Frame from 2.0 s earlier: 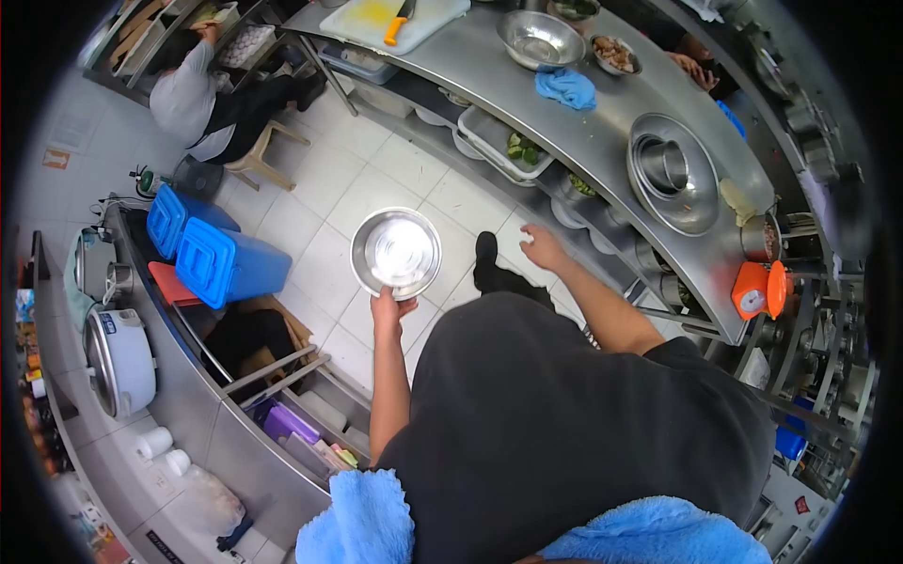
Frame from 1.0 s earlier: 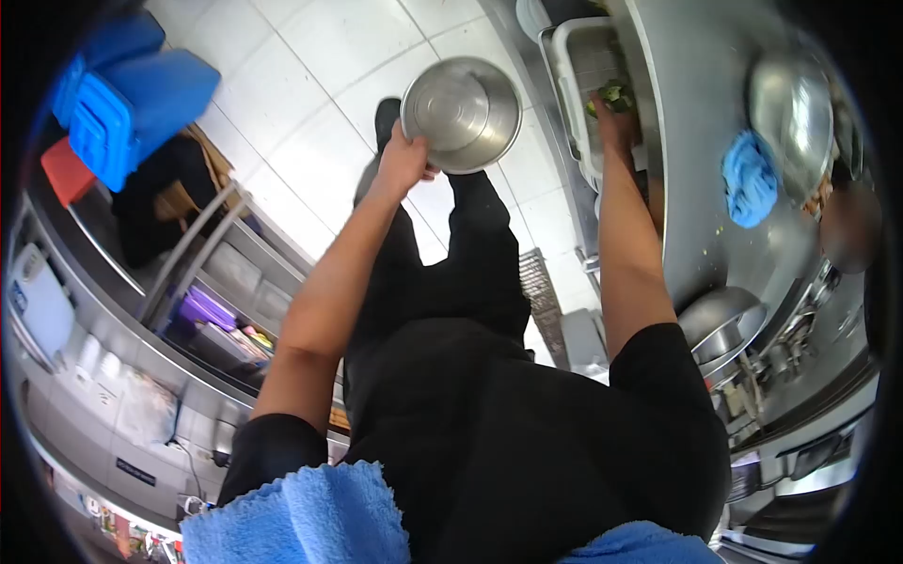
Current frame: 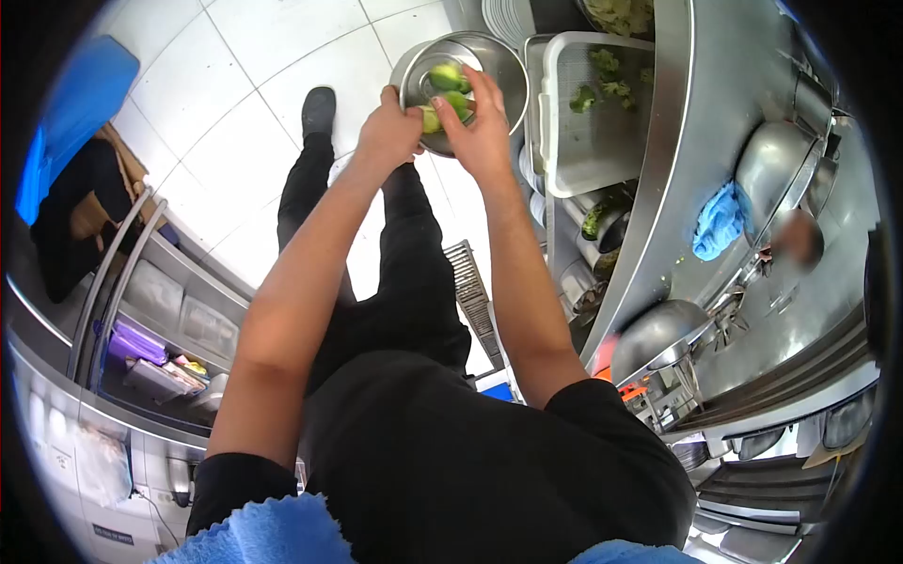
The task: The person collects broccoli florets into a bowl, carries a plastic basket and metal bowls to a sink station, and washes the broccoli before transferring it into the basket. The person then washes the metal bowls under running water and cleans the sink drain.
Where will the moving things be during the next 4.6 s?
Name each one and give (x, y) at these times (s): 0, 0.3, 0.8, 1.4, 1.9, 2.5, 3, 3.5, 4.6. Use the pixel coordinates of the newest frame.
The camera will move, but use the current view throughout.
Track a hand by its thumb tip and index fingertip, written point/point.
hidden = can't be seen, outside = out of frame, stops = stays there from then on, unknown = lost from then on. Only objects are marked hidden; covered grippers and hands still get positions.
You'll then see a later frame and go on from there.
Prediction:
small deep steel bowl: (464, 90) (456, 92) (401, 114) (426, 102) (463, 93) (453, 93) (456, 98) (461, 103) (390, 83)
handful of broccoli florets: (446, 96) (441, 71) (393, 91) (420, 77) (453, 64) hidden hidden hidden hidden
handful of broccoli florets: (612, 85) (612, 85) (612, 85) (604, 65) (593, 102) (442, 93) (440, 103) hidden hidden
handful of broccoli florets: hidden hidden hidden hidden (579, 61) (579, 61) (600, 80) (499, 63) hidden
left hand: (414, 109)/(399, 105) (411, 110)/(396, 105) (365, 135)/(356, 124) (384, 125)/(378, 114) (419, 112)/(398, 101) (404, 114)/(394, 99) (410, 120)/(399, 109) (419, 123)/(409, 110) (344, 103)/(349, 103)
right hand: (452, 102)/(476, 72) (618, 100)/(635, 95) (635, 69)/(657, 69) (586, 54)/(622, 53) (587, 92)/(602, 85) (598, 72)/(618, 86) (584, 79)/(610, 81) (460, 95)/(498, 68) (550, 165)/(537, 154)

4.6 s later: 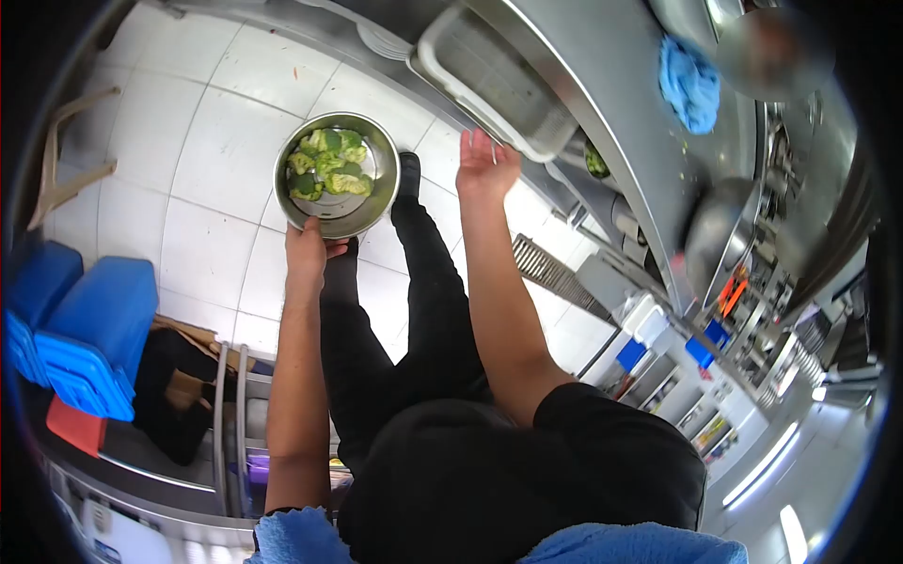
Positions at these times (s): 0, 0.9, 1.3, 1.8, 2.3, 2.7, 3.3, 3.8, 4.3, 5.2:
small deep steel bowl: (336, 175) (318, 151) (430, 77) (489, 77) hidden hidden hidden hidden hidden hidden
white plastic basket with drip tray: (498, 85) (503, 198) (495, 276) (512, 310) (523, 387) (493, 478) (441, 543) (451, 450) (486, 462) (435, 561)
left hand: (313, 216)/(319, 210) (287, 203)/(298, 196) (393, 112)/(402, 120) (498, 79)/(466, 81) (350, 329)/(331, 312) (240, 377)/(230, 362) (167, 523)/(223, 428) (387, 475)/(373, 429) (466, 486)/(452, 455) (205, 514)/(249, 454)
right hand: (512, 142)/(498, 138) (475, 270)/(463, 254) (483, 339)/(472, 327) (483, 359)/(475, 347) (490, 402)/(484, 389) (479, 437)/(463, 416) (437, 495)/(420, 468) (467, 496)/(451, 488) (486, 497)/(472, 499) (452, 513)/(428, 495)

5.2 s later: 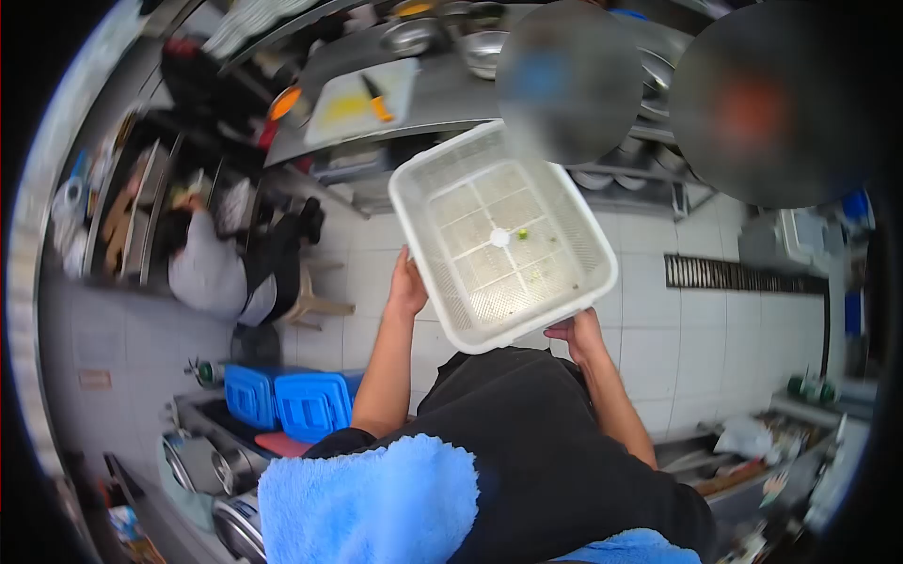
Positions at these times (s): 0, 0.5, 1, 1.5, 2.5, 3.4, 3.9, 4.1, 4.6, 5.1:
white plastic basket with drip tray: (501, 237) (435, 167) (382, 103) (377, 89) (531, 80) (762, 173) (819, 235) (832, 254) (854, 262) (871, 275)
stack of nested steel bowls: (649, 88) (649, 88) (649, 88) (649, 88) (649, 86) (787, 307) (803, 346) (813, 353) (853, 335) (867, 339)
left hand: (404, 246)/(434, 245) (331, 246)/(352, 243) (329, 154)/(349, 152) (338, 122)/(353, 120) (471, 101)/(480, 105) (736, 141)/(735, 149) (813, 199)/(811, 209) (831, 223)/(828, 232) (855, 242)/(852, 247) (872, 259)/(869, 263)
right hand: (568, 296)/(553, 298) (495, 214)/(480, 217) (439, 127)/(431, 139) (429, 108)/(426, 119) (650, 114)/(643, 113) (758, 325)/(754, 321) (779, 342)/(775, 340) (795, 350)/(792, 347) (842, 336)/(839, 332) (859, 339)/(857, 337)

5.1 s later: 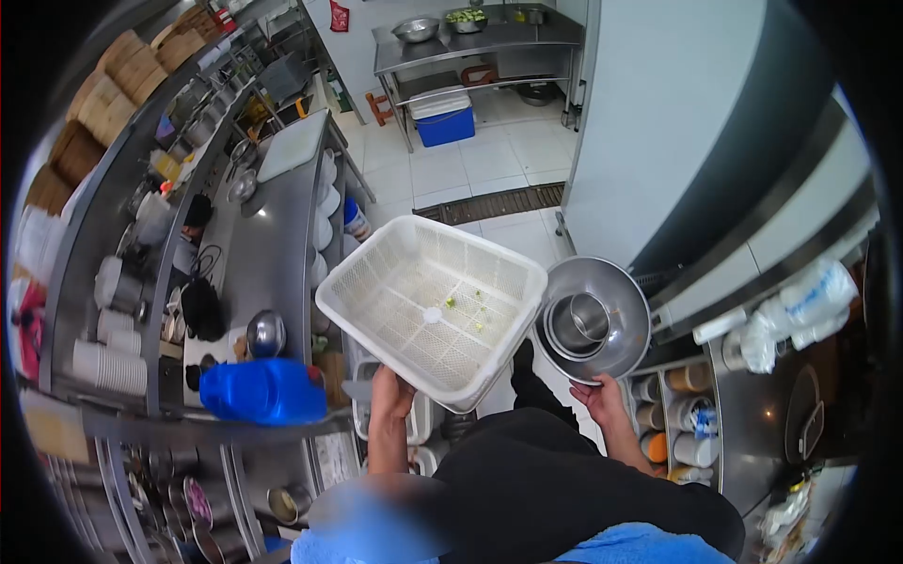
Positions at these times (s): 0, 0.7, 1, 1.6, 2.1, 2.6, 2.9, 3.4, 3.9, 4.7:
white plastic basket with drip tray: (432, 312) (398, 153) (399, 106) (420, 58) (437, 44) (444, 47) (450, 49) (454, 45) stops
stack of nested steel bowls: (591, 320) (505, 111) (506, 78) (516, 39) (508, 18) (515, 33) (518, 44) stops
left hand: (397, 351)/(408, 343) (381, 167)/(390, 168) (385, 115)/(392, 117) (410, 59)/(415, 62) (428, 45)/(432, 48) (437, 48)/(441, 52) (450, 50)/(451, 56) (462, 48)/(461, 54) (460, 46)/(463, 51) (453, 43)/(452, 44)
right hand: (595, 376)/(584, 370) (524, 150)/(517, 153) (523, 112)/(518, 115) (525, 59)/(523, 61) (517, 32)/(513, 33) (523, 45)/(520, 45) (526, 55)/(524, 55) (526, 63)/(525, 64) (530, 63)/(529, 65) (467, 30)/(465, 32)

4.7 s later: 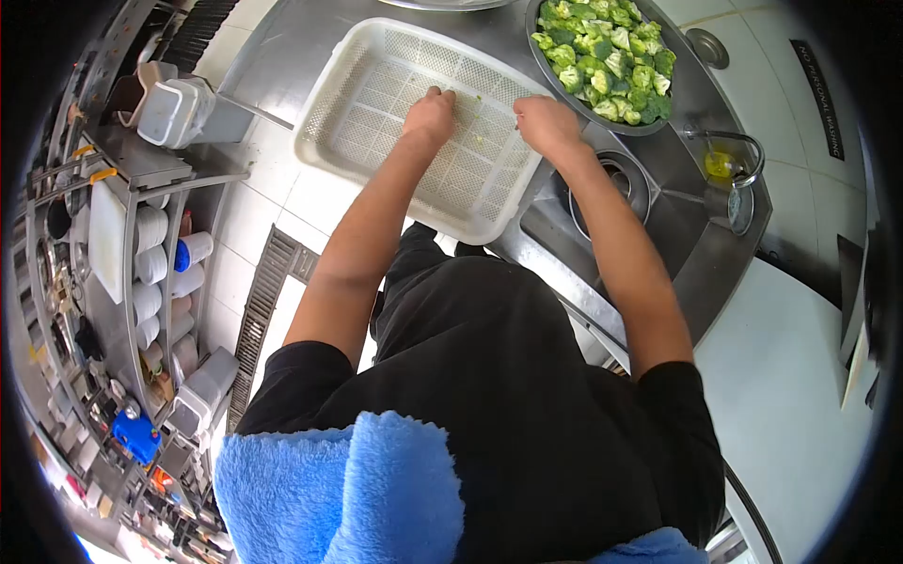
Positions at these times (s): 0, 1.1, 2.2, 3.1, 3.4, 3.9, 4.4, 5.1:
handful of broccoli florets: hidden hidden hidden (635, 76) (655, 75) (725, 63) (694, 102) (694, 102)
left hand: (444, 114)/(450, 102) (488, 142)/(488, 136) (629, 123)/(625, 45) (635, 107)/(632, 50) (637, 102)/(649, 56) (639, 84)/(642, 18) (476, 132)/(440, 82) (628, 119)/(583, 59)
right hand: (526, 116)/(519, 111) (585, 242)/(590, 239) (638, 88)/(678, 76) (636, 67)/(662, 68) (657, 71)/(666, 70) (676, 45)/(683, 37) (586, 87)/(591, 70) (637, 69)/(641, 80)

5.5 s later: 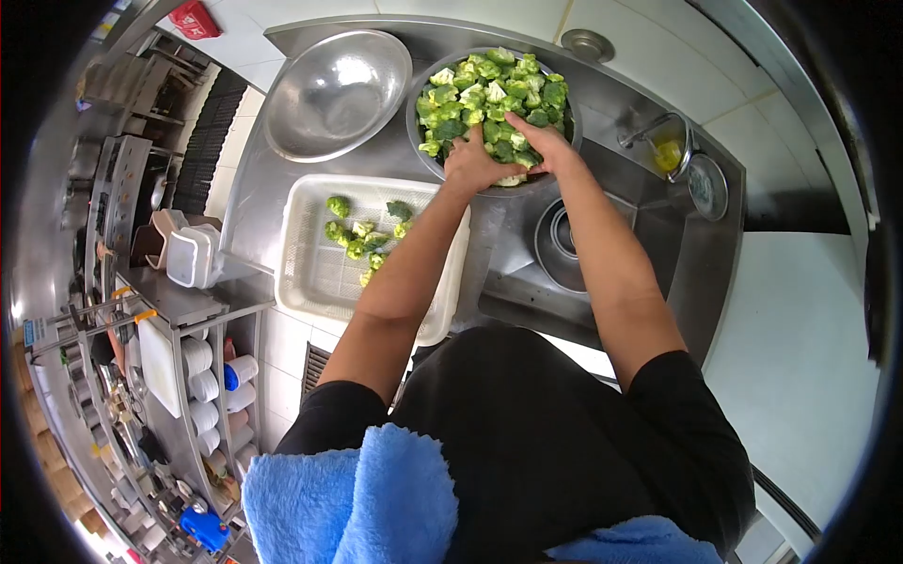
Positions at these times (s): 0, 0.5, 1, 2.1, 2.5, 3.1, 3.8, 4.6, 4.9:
handful of broccoli florets: (508, 144) (510, 139) (515, 123) (365, 250) (365, 250) (365, 250) (365, 250) (365, 250) hidden
handful of broccoli florets: hidden hidden hidden hidden (491, 102) (491, 106) (483, 94) (400, 125) (350, 235)
left hand: (524, 176)/(470, 126) (526, 173)/(488, 122) (519, 157)/(502, 95) (460, 165)/(419, 128) (500, 131)/(425, 104) (489, 109)/(433, 95) (473, 88)/(457, 90) (382, 131)/(362, 128) (328, 238)/(305, 237)
right hand: (506, 117)/(517, 122) (507, 115)/(524, 118) (523, 93)/(537, 98) (520, 94)/(548, 75) (507, 88)/(542, 70) (510, 90)/(532, 86) (494, 77)/(517, 76) (420, 103)/(429, 90) (358, 228)/(364, 202)

